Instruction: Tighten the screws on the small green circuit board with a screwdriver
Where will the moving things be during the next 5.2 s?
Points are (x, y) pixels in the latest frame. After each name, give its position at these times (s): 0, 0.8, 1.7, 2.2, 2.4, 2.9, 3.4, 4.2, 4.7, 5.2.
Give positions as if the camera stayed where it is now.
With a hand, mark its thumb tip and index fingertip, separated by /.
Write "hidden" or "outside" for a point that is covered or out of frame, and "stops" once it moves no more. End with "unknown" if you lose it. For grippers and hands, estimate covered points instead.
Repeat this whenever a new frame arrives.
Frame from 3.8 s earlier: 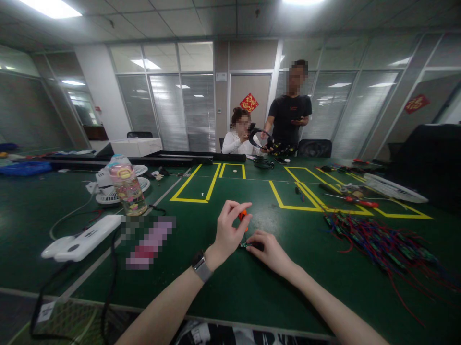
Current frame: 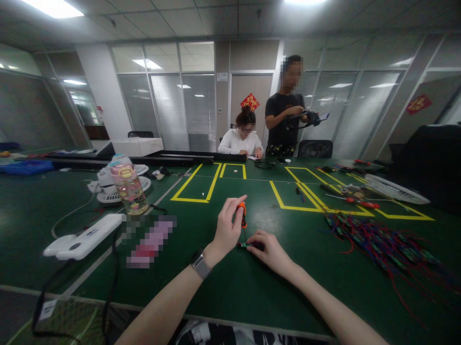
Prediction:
left hand: (240, 208)/(247, 198) (245, 212)/(248, 203) (244, 212)/(251, 202) (245, 212)/(250, 202) (247, 212)/(250, 202) (249, 212)/(250, 201) (251, 215)/(252, 205) (248, 215)/(253, 203) (249, 215)/(253, 203) (245, 213)/(251, 202)

